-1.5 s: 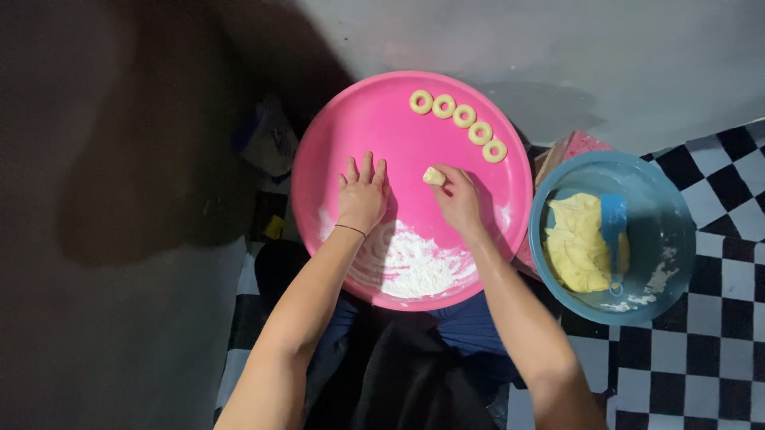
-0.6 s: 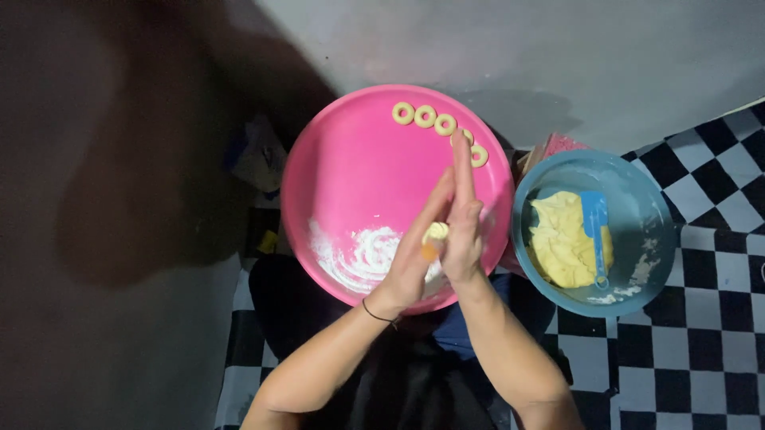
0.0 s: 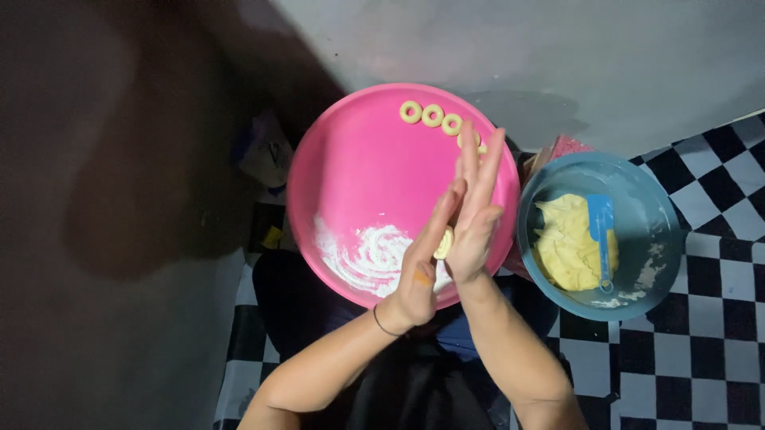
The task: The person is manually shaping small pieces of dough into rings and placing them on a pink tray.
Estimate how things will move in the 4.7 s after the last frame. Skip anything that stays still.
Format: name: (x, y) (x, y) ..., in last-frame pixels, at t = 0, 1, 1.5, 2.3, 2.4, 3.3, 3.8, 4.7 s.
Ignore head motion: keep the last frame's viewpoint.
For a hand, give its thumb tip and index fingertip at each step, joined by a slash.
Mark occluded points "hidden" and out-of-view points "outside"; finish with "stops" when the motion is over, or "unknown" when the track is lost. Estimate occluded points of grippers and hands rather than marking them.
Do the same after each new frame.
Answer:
small piece of pale yellow dough: (443, 244) (455, 247) (435, 237) (458, 233) (431, 226) (422, 208) (415, 207) (403, 185)
left hand: (424, 262)/(457, 190) (434, 299)/(451, 190) (426, 252)/(425, 165) (440, 273)/(456, 196) (422, 224)/(428, 166) (419, 212)/(417, 192) (401, 206)/(404, 193) (410, 214)/(404, 185)
right hand: (499, 210)/(497, 130) (466, 257)/(435, 193) (466, 216)/(442, 158) (492, 183)/(477, 140) (491, 184)/(477, 143) (439, 222)/(441, 205) (438, 211)/(432, 201) (417, 188)/(420, 184)

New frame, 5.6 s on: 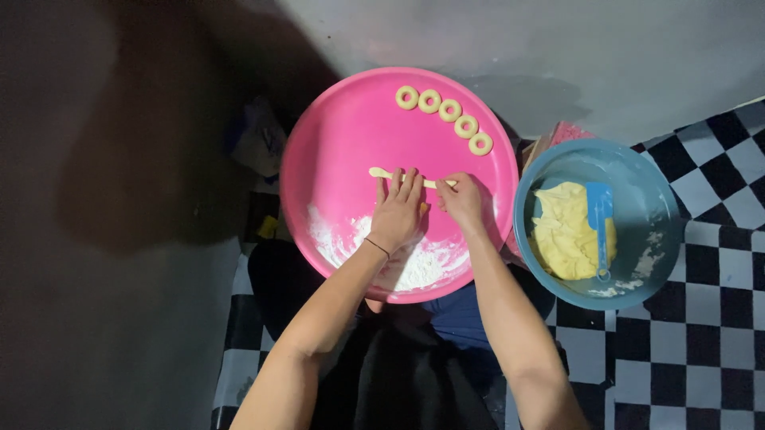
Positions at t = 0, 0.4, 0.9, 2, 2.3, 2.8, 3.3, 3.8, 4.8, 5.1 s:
small piece of pale yellow dough: (414, 180) (417, 181) (420, 182) (421, 179) (427, 180) (430, 181) (438, 182) (447, 184) (467, 179) (465, 183)
left hand: (427, 205)/(422, 176) (438, 206)/(435, 178) (448, 211)/(447, 183) (383, 176)/(379, 168) (398, 189)/(400, 178) (412, 197)/(408, 170) (427, 201)/(424, 171) (440, 208)/(433, 172) (467, 217)/(478, 179) (432, 183)/(441, 170)
right hand: (441, 180)/(446, 180) (453, 186)/(454, 187) (463, 190)/(465, 190) (466, 195)/(468, 188) (468, 198)/(471, 185) (469, 196)/(472, 185) (468, 197)/(471, 186) (469, 198)/(472, 184) (474, 194)/(481, 166) (457, 189)/(464, 175)

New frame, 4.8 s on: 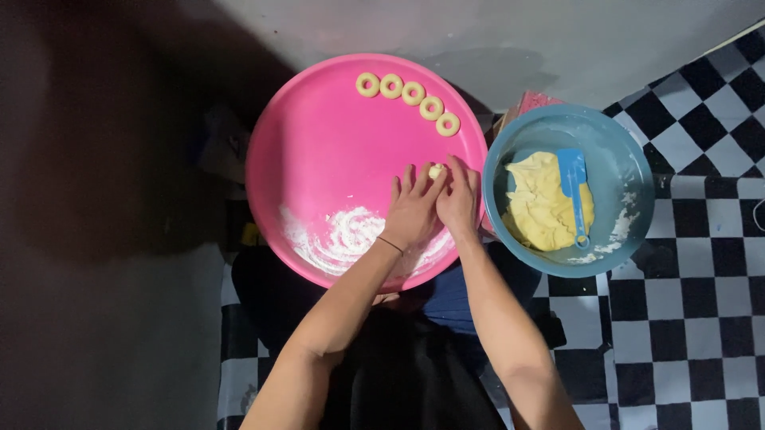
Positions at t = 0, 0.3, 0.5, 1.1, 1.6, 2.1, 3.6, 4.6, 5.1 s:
small piece of pale yellow dough: (435, 172) (434, 176) (429, 175) (389, 194) (390, 202) (391, 206) (380, 195) (367, 176) (367, 177)
left hand: (440, 210)/(446, 171) (400, 181)/(408, 165) (386, 184)/(388, 172) (396, 216)/(387, 179) (394, 216)/(392, 192) (398, 219)/(395, 202) (345, 197)/(344, 182) (323, 167)/(318, 157) (408, 206)/(395, 176)
right hand: (444, 186)/(447, 158) (427, 183)/(432, 168) (421, 181)/(432, 169) (389, 212)/(396, 178) (391, 220)/(392, 188) (396, 218)/(396, 195) (417, 206)/(420, 190) (414, 179)/(416, 172) (415, 184)/(419, 178)

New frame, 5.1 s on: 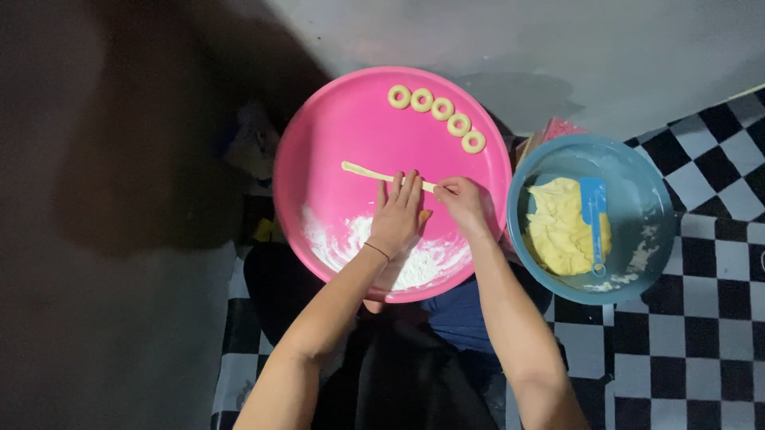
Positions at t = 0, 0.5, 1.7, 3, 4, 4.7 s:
small piece of pale yellow dough: (391, 178) (398, 180) (394, 182) (425, 185) (432, 190) (439, 189)
left hand: (431, 210)/(420, 179) (431, 211)/(419, 179) (357, 184)/(342, 163) (415, 194)/(400, 168) (431, 194)/(433, 181) (426, 199)/(429, 174)
right hand: (438, 189)/(441, 183) (457, 189)/(458, 180) (430, 196)/(446, 173) (442, 205)/(462, 181) (435, 200)/(437, 189) (436, 197)/(447, 173)

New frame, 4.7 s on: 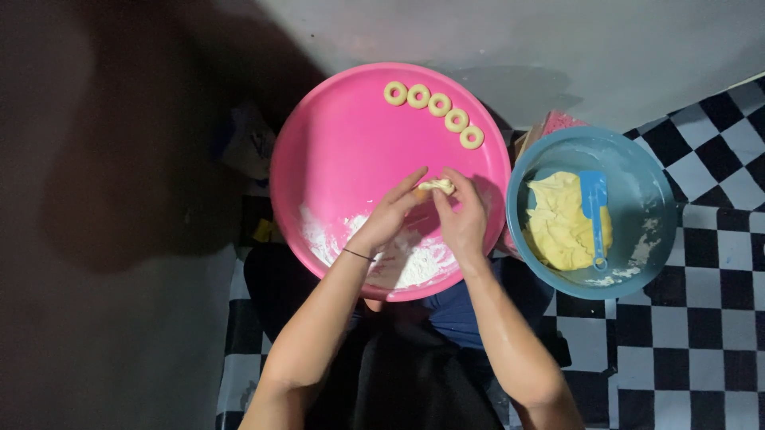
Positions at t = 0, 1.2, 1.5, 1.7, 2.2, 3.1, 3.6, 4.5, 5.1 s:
small piece of pale yellow dough: (438, 185) hidden hidden hidden (413, 235) (402, 193) (413, 201) (408, 191) (408, 189)
left hand: (425, 195)/(428, 171) (363, 176)/(409, 164) (419, 191)/(412, 155) (377, 174)/(408, 166) (392, 198)/(410, 163) (406, 190)/(405, 160) (415, 209)/(414, 192) (380, 190)/(380, 174) (389, 198)/(392, 183)
right hand: (435, 193)/(445, 169) (373, 207)/(387, 158) (387, 215)/(395, 170) (398, 205)/(403, 166) (403, 251)/(403, 199) (427, 190)/(423, 180) (415, 220)/(421, 185) (444, 200)/(448, 180) (427, 197)/(431, 185)

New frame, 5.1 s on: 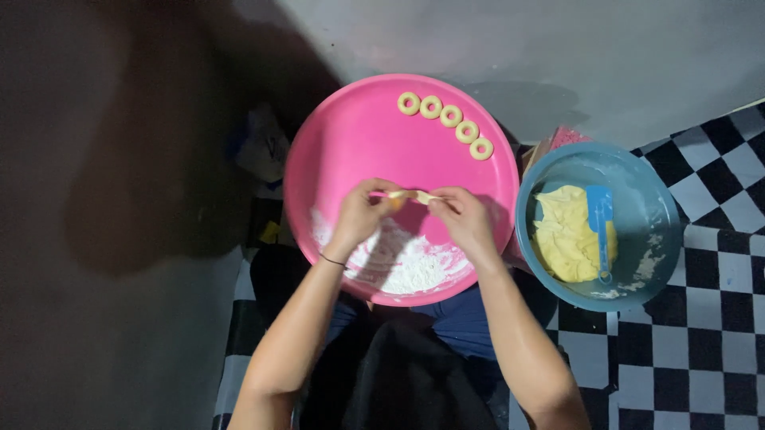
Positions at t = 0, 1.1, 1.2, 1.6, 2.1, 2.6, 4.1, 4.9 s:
small piece of pale yellow dough: (415, 195) (420, 214) (420, 214) (416, 211) (415, 216) hidden hidden hidden
left hand: (396, 202)/(399, 188) (428, 225)/(424, 203) (427, 224)/(424, 210) (403, 216)/(407, 203) (407, 206)/(417, 208) (396, 183)/(407, 191) (408, 208)/(440, 199) (392, 197)/(426, 187)
right hand: (434, 204)/(437, 192) (438, 220)/(433, 203) (440, 218)/(436, 203) (453, 218)/(450, 204) (419, 228)/(414, 226) (407, 231)/(403, 216) (401, 226)/(407, 189) (357, 281)/(368, 227)

